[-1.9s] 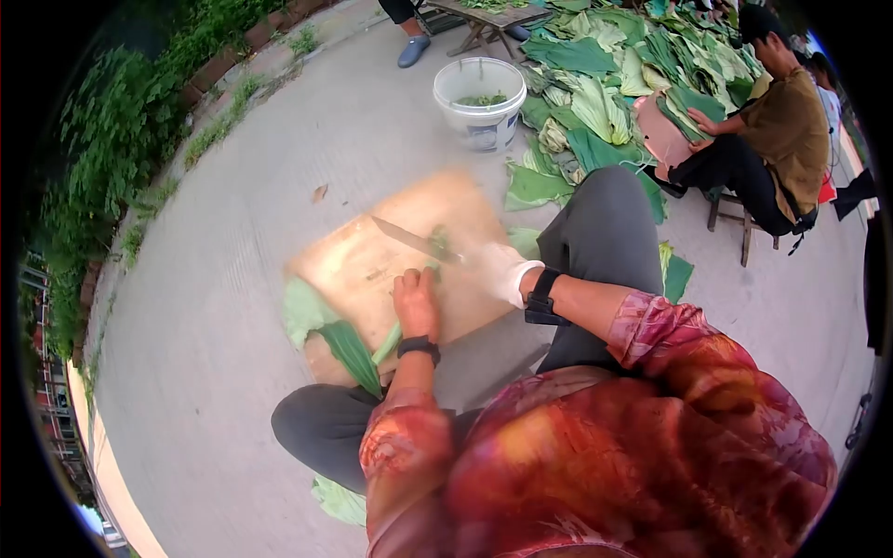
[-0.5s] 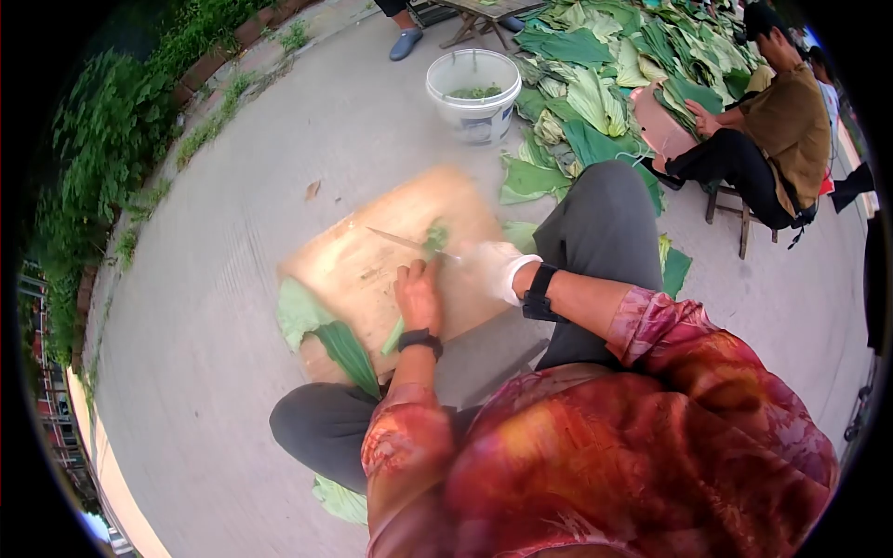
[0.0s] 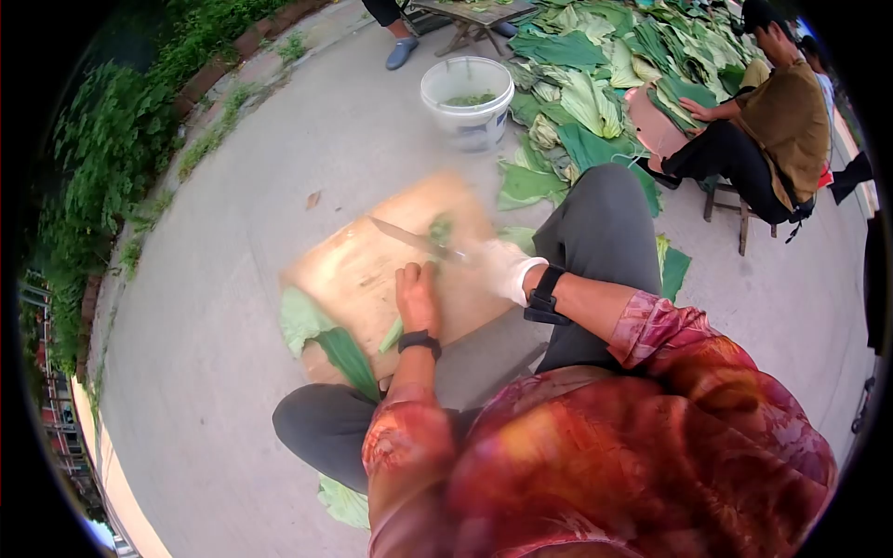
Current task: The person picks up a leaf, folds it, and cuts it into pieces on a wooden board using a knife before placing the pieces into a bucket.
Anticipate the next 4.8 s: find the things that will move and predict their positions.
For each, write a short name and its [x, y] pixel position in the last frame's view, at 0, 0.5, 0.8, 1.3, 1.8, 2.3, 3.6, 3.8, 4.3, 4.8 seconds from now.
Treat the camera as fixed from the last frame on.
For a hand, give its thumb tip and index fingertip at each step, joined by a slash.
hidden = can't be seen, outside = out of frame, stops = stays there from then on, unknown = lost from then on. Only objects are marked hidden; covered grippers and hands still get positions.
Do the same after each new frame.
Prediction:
steel cleaver: [416, 240] [406, 250] [414, 235] [405, 251] [413, 253] [409, 240] [409, 254] [404, 251] [407, 257] [406, 246]

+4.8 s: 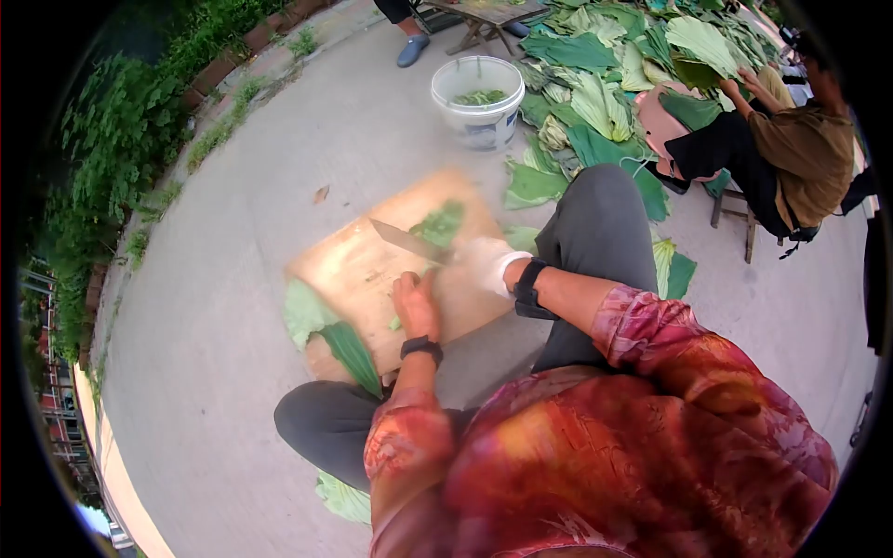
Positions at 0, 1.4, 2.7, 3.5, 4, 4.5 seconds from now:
rolled green leaf: [398, 321] [397, 314] [429, 273] stops
right hand: [459, 268]/[461, 256] [468, 282]/[471, 274] [453, 273]/[457, 263] stops

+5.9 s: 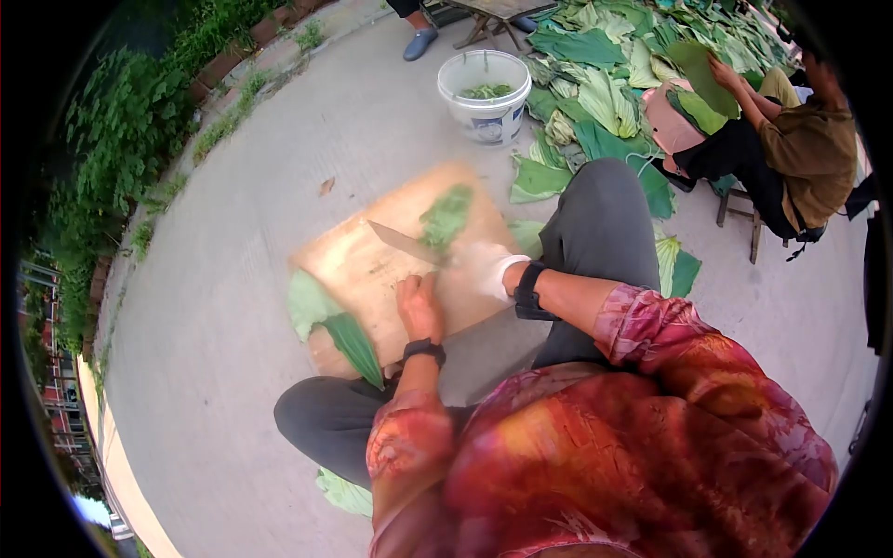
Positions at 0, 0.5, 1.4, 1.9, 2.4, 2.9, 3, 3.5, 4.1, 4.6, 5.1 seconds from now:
steel cleaver: [412, 246] [413, 256] [407, 258] [410, 260] [406, 251] [410, 262] [408, 261] [408, 259] [408, 250] [406, 263] [406, 263]

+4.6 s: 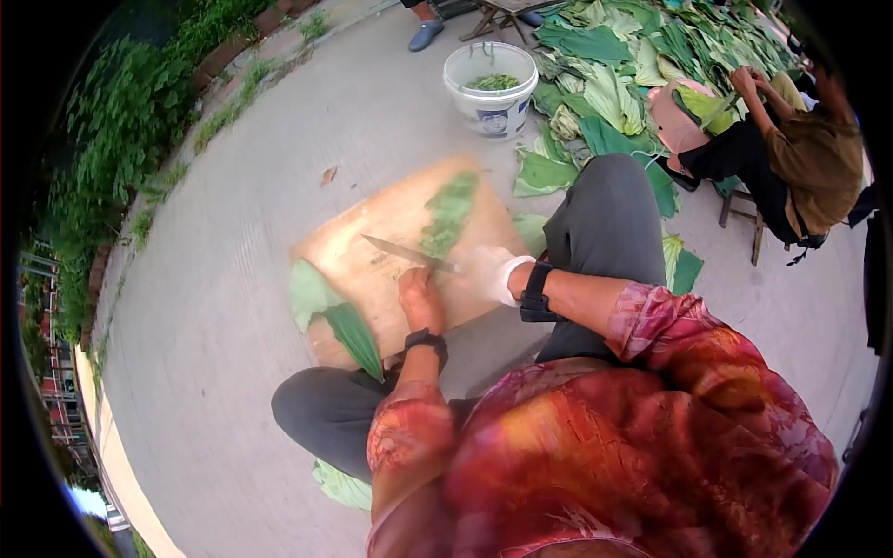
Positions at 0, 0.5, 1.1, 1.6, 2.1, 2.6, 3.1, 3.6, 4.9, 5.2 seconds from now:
steel cleaver: [409, 254] [409, 254] [405, 247] [415, 256] [408, 257] [407, 242] [394, 291] [396, 294] [409, 291] [409, 291]
left hand: [429, 275]/[431, 270] [423, 279]/[428, 271] [424, 278]/[428, 272] [426, 278]/[426, 275] [425, 280]/[427, 277] [396, 271]/[392, 259] [290, 256]/[288, 247] [337, 255]/[340, 247] [370, 248]/[372, 241] [374, 250]/[374, 239]
right hand: [457, 277]/[460, 264] [459, 276]/[465, 264] [448, 273]/[453, 261] [459, 282]/[462, 266] [450, 280]/[455, 265] [450, 270]/[455, 254] [439, 322]/[431, 298] [440, 318]/[426, 305] [461, 203]/[448, 181] [471, 214]/[451, 195]

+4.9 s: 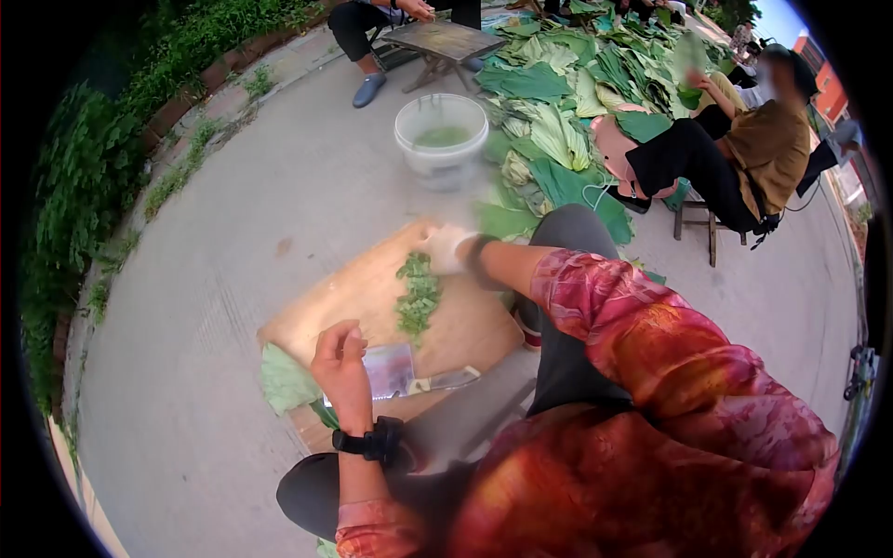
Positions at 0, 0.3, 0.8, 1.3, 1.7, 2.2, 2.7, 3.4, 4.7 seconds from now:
chopped green leaf pieces: [417, 293] [417, 293] [417, 293] [417, 293] [418, 297] [413, 306] [413, 306] [409, 318] [423, 309]
left hand: [355, 334]/[356, 327] [361, 336]/[358, 324] [377, 337]/[379, 325] [377, 338]/[380, 328] [368, 333]/[368, 325] [365, 338]/[366, 330] [361, 332]/[362, 328] [344, 341]/[346, 331] [353, 333]/[355, 326]
right hand: [433, 271]/[416, 248] [444, 280]/[419, 262] [430, 278]/[417, 269] [423, 271]/[418, 266] [428, 248]/[415, 236] [422, 207]/[416, 199] [467, 133]/[461, 131] [424, 330]/[400, 290] [437, 325]/[411, 288]

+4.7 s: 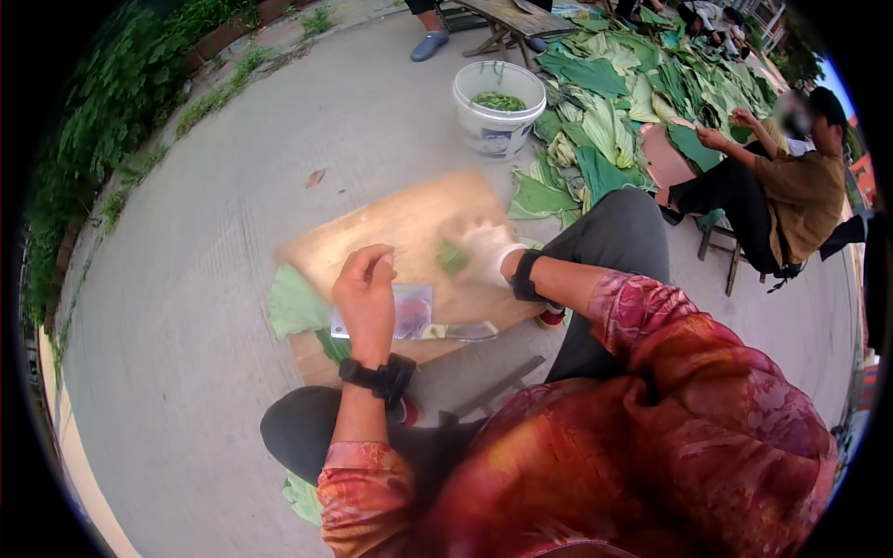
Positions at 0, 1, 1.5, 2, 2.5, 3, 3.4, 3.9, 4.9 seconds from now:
steel cleaver: [410, 314] [410, 314] [410, 314] [410, 314] [406, 293] [437, 253] hidden hidden [465, 242]
chopped green leaf pieces: [452, 258] [492, 192] [505, 76] [499, 102] stops
large folded lotus leaf: [303, 307] [303, 307] [303, 307] [303, 307] [306, 310] [379, 277] [420, 272] stops
left hand: [387, 259]/[390, 252] [386, 263]/[387, 255] [384, 268]/[385, 261] [391, 280]/[391, 272] [321, 324]/[308, 323] [375, 298]/[356, 276] [421, 301]/[408, 280] [422, 305]/[420, 293] [435, 310]/[422, 292]
right hand: [465, 275]/[448, 233] [474, 187]/[470, 185] [515, 64]/[510, 71] [447, 221]/[449, 218] [459, 318]/[453, 307] [463, 280]/[456, 250] [440, 252]/[442, 233] [449, 244]/[449, 253] [452, 276]/[450, 262]

